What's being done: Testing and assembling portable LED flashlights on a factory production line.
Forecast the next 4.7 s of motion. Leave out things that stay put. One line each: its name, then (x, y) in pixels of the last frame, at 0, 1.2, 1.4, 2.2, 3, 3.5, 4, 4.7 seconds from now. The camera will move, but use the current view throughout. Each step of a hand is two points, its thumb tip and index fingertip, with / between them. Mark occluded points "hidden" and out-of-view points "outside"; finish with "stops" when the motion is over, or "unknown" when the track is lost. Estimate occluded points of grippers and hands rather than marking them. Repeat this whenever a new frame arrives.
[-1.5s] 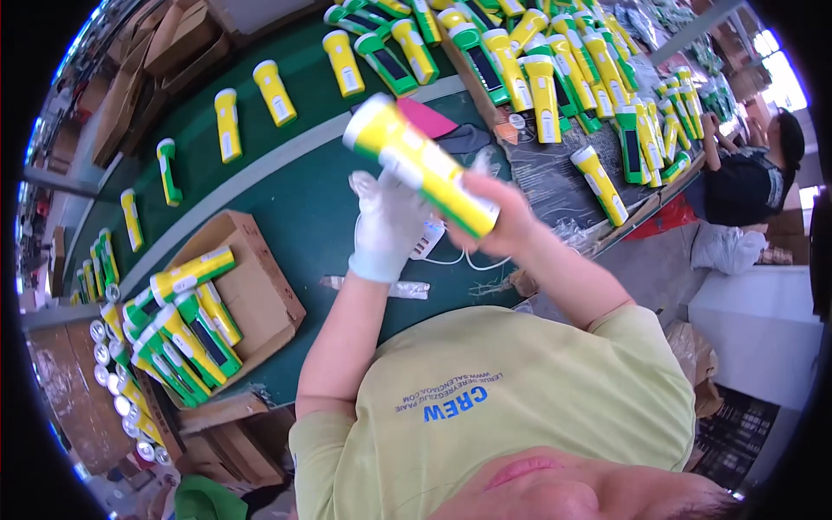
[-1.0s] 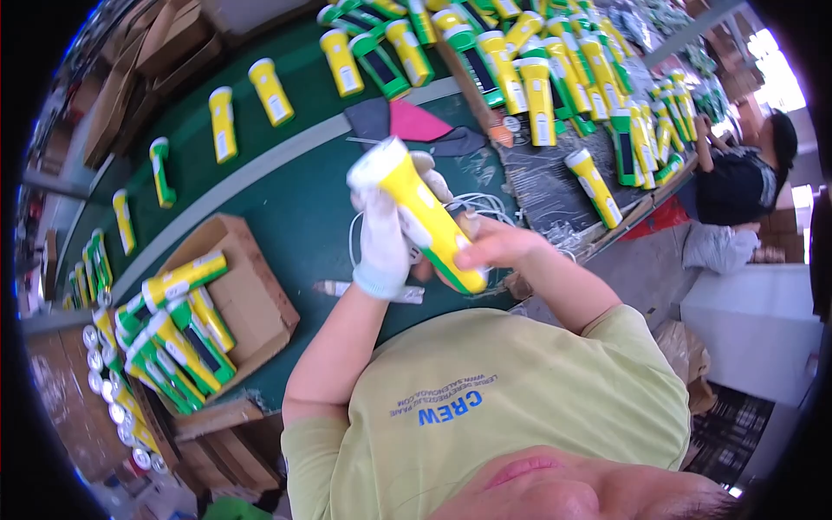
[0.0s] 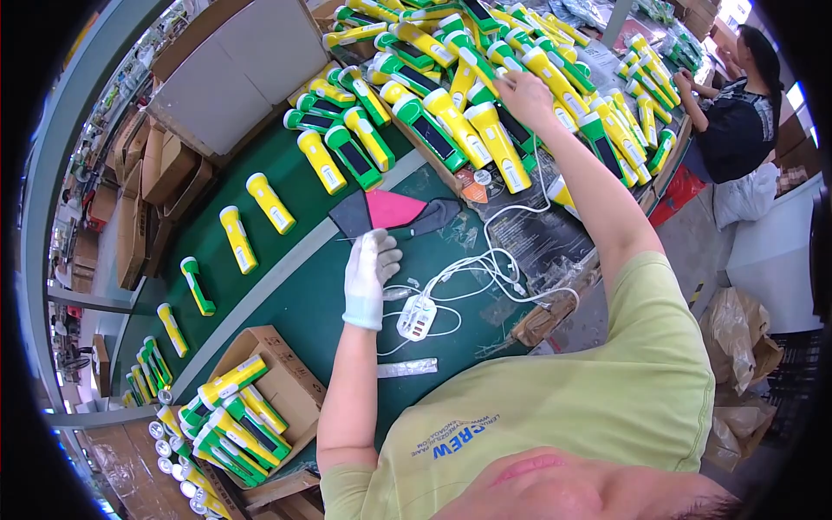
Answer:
yellow and green flashlight: (480, 70) (457, 74) stops
yellow and green flashlight: (321, 161) (314, 146) (337, 144) (453, 223) (361, 294) (369, 291) (368, 295) (372, 310)
white charging cable: (501, 212) (458, 273) (464, 274) (498, 271) (477, 286) (458, 327) (434, 346) (442, 321)
pink and grey cloth: (393, 212) (393, 212) (393, 212) (394, 243) (387, 279) stops
left hand: (368, 236)/(382, 232) (347, 161)/(328, 173) (350, 177)/(324, 174) (400, 261)/(381, 241) (338, 273)/(362, 267) (356, 271)/(371, 267) (355, 275)/(372, 262) (326, 284)/(381, 258)
right hand: (497, 84)/(504, 81) (480, 301)/(487, 290) (482, 266)/(489, 260) (503, 195)/(501, 184) (470, 238)/(455, 232) (412, 291)/(391, 287) (411, 325)/(404, 325) (412, 290)/(403, 288)

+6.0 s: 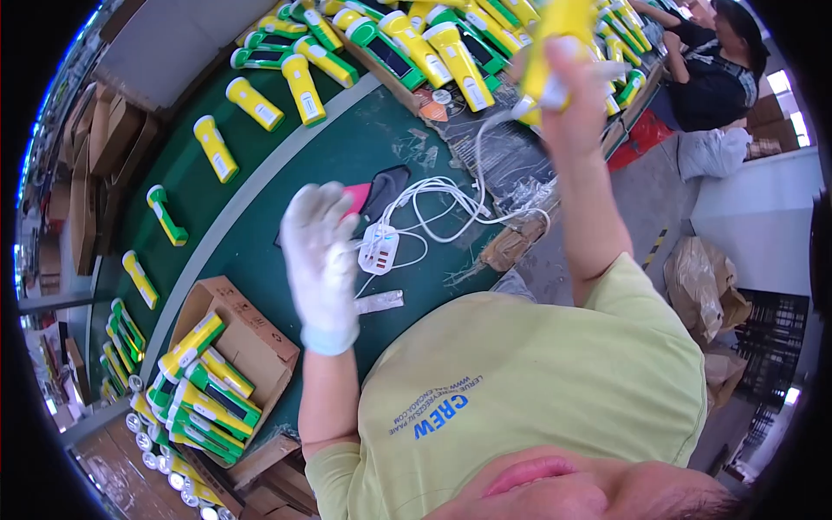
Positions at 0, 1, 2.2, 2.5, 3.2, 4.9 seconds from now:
yellow and green flashlight: (556, 55) hidden (570, 107) stops
yellow and green flashlight: (191, 344) (211, 291) (319, 243) (330, 240) (309, 224) (329, 221)
white charging cable: (480, 175) (468, 161) (427, 209) (432, 201) (426, 212) (417, 207)
left hand: (339, 244)/(310, 185) (190, 310)/(161, 289) (290, 220)/(316, 215) (302, 223)/(327, 214) (279, 201)/(309, 194) (277, 222)/(318, 203)
right hand: (554, 47)/(532, 45) (522, 105)/(559, 114) (418, 176)/(395, 167) (369, 256)/(357, 252) (399, 315)/(385, 322) (375, 290)/(385, 262)

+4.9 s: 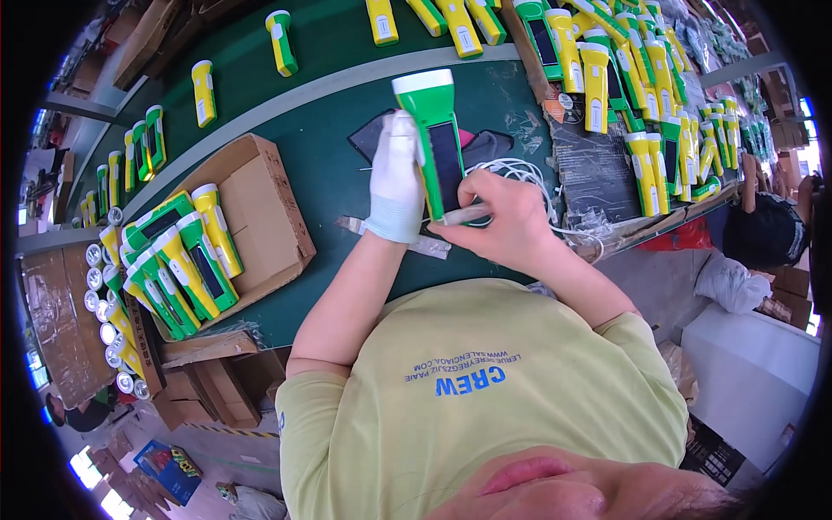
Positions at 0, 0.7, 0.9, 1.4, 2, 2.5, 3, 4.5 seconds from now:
yellow and green flashlight: (434, 143) (736, 150) (694, 135) (667, 136) (669, 149) stops
yellow and green flashlight: hidden hidden hidden outside outside outside (596, 86) (412, 99)
white charging cable: (526, 177) (602, 196) (576, 161) (571, 164) (551, 164) (558, 170) (567, 175) (548, 163)
left hand: (390, 114)/(435, 120) (437, 125)/(461, 133) (457, 122)/(471, 127) (448, 53)/(453, 67) outside outside (457, 123)/(498, 75) (418, 111)/(417, 100)
right hand: (445, 229)/(469, 208) (709, 171)/(689, 139) (675, 156)/(690, 161) (670, 153)/(678, 149) (554, 140)/(565, 133) (559, 131)/(573, 133) (560, 110)/(542, 78) (442, 171)/(437, 165)

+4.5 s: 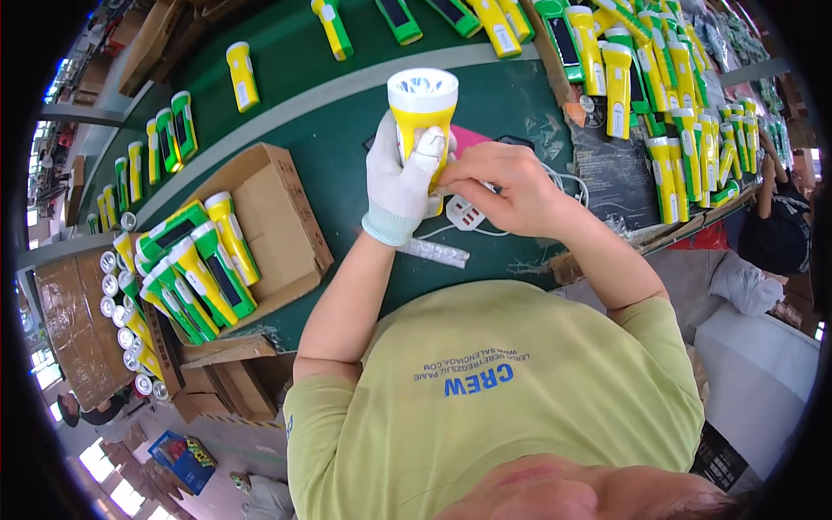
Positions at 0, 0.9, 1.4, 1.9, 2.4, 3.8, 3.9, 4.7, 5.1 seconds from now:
yellow and green flashlight: (424, 136) (437, 198) (441, 215) (502, 277) (461, 218) (594, 88) (622, 62) hidden hidden
yellow and green flashlight: hidden hidden hidden hidden hidden hidden hidden (189, 264) (425, 188)
white charging cable: (567, 182) (512, 216) (581, 200) (535, 181) (525, 216) (578, 194) (590, 188) (585, 160) (510, 247)
left hand: (431, 128)/(430, 113) (401, 136)/(458, 146) (441, 187)/(447, 168) (513, 306)/(527, 255) (396, 141)/(469, 162) (308, 193)/(307, 162) (288, 198)/(282, 173) (202, 261)/(175, 259) (432, 203)/(461, 152)
right hand: (458, 189)/(452, 183) (489, 176)/(478, 168) (483, 193)/(476, 185) (486, 284)/(503, 230) (501, 178)/(485, 157) (608, 118)/(613, 112) (621, 104)/(628, 102) (643, 89)/(658, 116) (493, 200)/(506, 138)

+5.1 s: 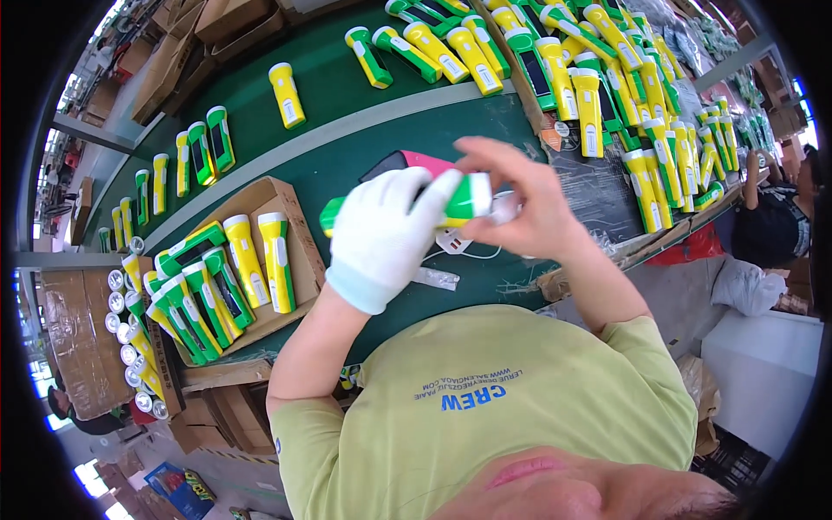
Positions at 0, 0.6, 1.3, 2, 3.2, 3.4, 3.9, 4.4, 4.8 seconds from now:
yellow and green flashlight: (410, 205) (468, 189) (415, 180) (435, 201) (433, 234) (425, 224) (457, 272) (451, 250) (425, 186)
white charging cable: (487, 252) (509, 247) (535, 200) (518, 215) (482, 248) (515, 193) (486, 199) (514, 235) (522, 279)
left hand: (418, 221)/(439, 172) (474, 207)/(458, 171) (418, 154)/(424, 153) (440, 172)/(448, 171) (400, 192)/(452, 208) (431, 218)/(427, 195) (475, 286)/(479, 278) (420, 207)/(479, 222) (410, 169)/(428, 165)
right hand: (469, 212)/(476, 157) (482, 196)/(486, 149) (450, 207)/(439, 201) (462, 284)/(456, 281) (468, 211)/(462, 204) (467, 219)/(460, 211) (482, 244)/(504, 208) (424, 181)/(440, 182) (460, 232)/(466, 189)

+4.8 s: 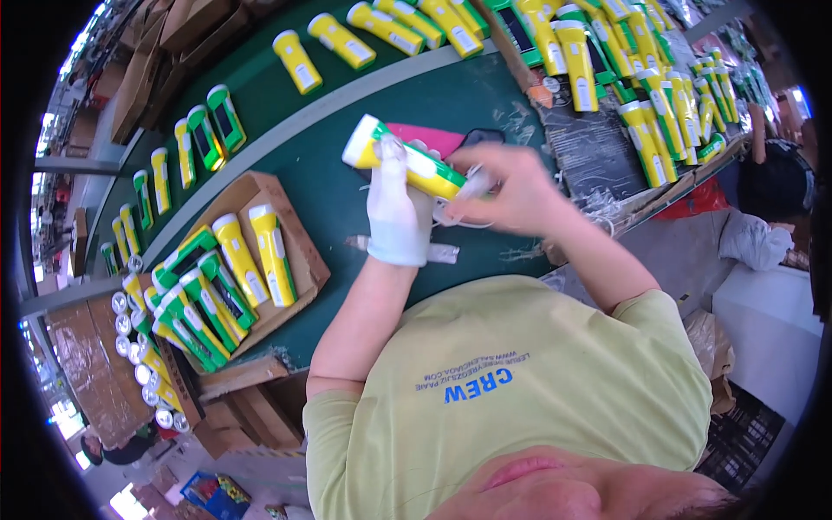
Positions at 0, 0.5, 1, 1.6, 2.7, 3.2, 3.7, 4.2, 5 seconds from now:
yellow and green flashlight: (406, 161) (566, 16) outside outside hidden hidden hidden hidden hidden
yellow and green flashlight: (298, 61) (298, 61) (305, 52) (291, 69) (456, 160) (382, 175) (390, 155) (403, 153) (401, 173)
white charging cable: (523, 247) (585, 157) (545, 123) (536, 139) (506, 209) (494, 209) (513, 165) (509, 174) (472, 220)
left hand: (388, 146)/(407, 139) (402, 151)/(402, 134) (352, 77)/(337, 69) (294, 65)/(284, 63) (469, 180)/(441, 130) (363, 148)/(390, 145) (391, 128)/(400, 121) (370, 127)/(414, 122) (408, 160)/(393, 134)
right hand: (451, 205)/(451, 158) (568, 53)/(588, 40) outside (572, 11)/(585, 9) (478, 136)/(464, 103) (471, 161)/(462, 152) (445, 222)/(436, 221) (442, 234)/(431, 226) (453, 154)/(445, 150)

